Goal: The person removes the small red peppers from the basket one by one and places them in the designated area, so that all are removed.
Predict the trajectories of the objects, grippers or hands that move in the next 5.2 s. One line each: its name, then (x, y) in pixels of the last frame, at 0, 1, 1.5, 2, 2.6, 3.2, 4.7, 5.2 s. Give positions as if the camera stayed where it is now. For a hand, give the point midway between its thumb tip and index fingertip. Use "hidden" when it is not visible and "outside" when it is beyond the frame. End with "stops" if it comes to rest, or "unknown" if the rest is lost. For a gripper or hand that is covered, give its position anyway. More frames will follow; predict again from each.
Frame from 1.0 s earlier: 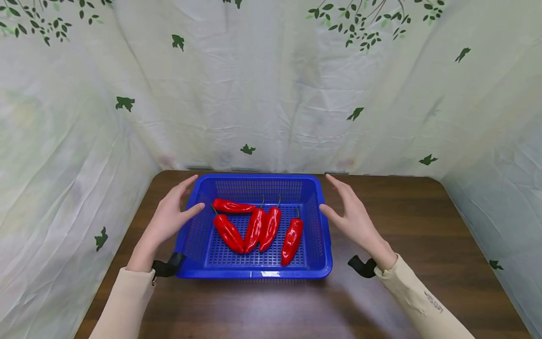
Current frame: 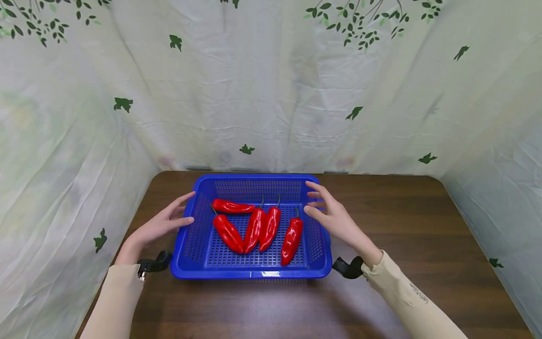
small red pepper: (292, 240) (292, 240) (292, 240) (293, 241) (292, 240) (289, 238) (286, 223) (293, 218)
right hand: (297, 195) (287, 206) (280, 212) (276, 213) (273, 218) (271, 223) (277, 209) (285, 204)

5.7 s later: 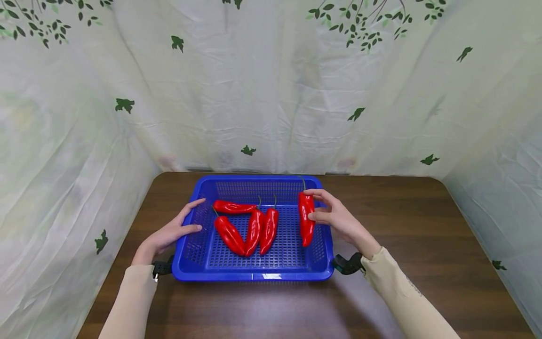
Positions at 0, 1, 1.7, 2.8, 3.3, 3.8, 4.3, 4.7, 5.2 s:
small red pepper: (307, 218) (329, 212) (341, 211) (350, 217) (347, 219) (346, 220) stops
right hand: (298, 203) (321, 198) (333, 197) (343, 203) (340, 204) (337, 206) (335, 206) stops

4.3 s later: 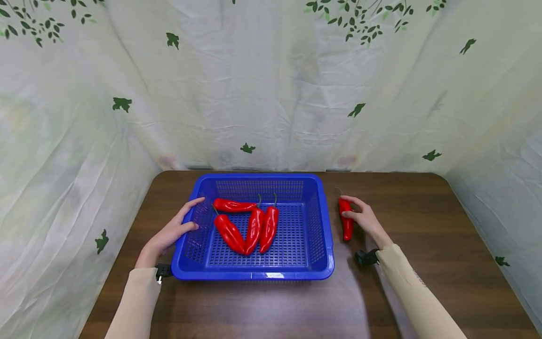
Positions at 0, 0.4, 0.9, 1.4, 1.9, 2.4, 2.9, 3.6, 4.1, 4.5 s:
right hand: (335, 204) (333, 204) (331, 205) (332, 206) (338, 201) (336, 194) (328, 189) (312, 191) (300, 192) (290, 192)

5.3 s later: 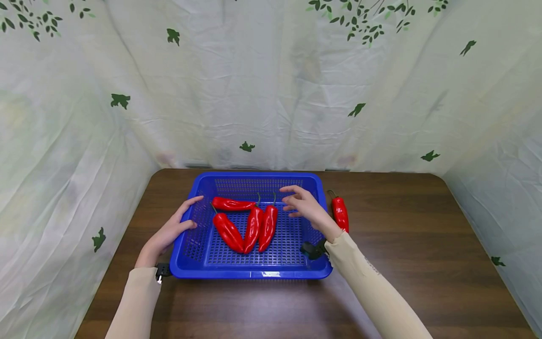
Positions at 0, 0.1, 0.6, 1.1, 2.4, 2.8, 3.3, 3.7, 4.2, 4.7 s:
small red pepper: (268, 228) (268, 228) (268, 228) (268, 228) (267, 228) (265, 221) (263, 218) (264, 216) (270, 215) (278, 215)
right hand: (275, 195) (274, 196) (268, 201) (264, 207) (256, 213) (256, 205) (255, 202) (256, 201) (262, 201) (269, 198)

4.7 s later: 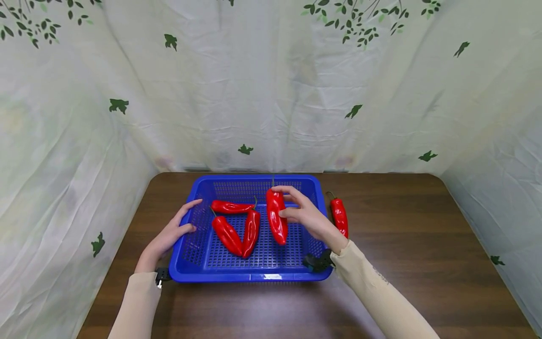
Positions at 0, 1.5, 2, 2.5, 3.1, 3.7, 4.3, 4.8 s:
small red pepper: (277, 217) (307, 213) (319, 212) (330, 211) (342, 213) (350, 212) (358, 215) (358, 217)
right hand: (268, 200) (301, 198) (312, 196) (324, 196) (335, 198) (343, 196) (351, 201) (351, 203)

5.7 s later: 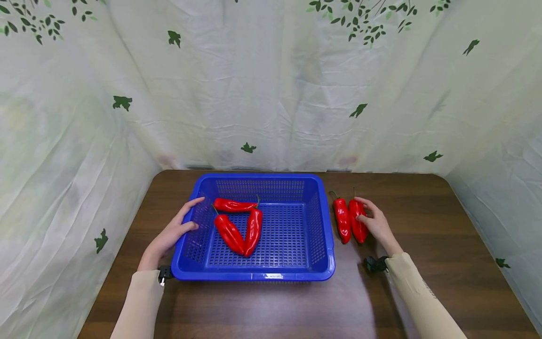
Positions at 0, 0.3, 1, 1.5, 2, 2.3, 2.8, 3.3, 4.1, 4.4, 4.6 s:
right hand: (349, 206) (350, 206) (356, 201) (348, 193) (334, 190) (325, 188) (305, 195) (290, 194) (272, 196) (266, 198) (262, 199)

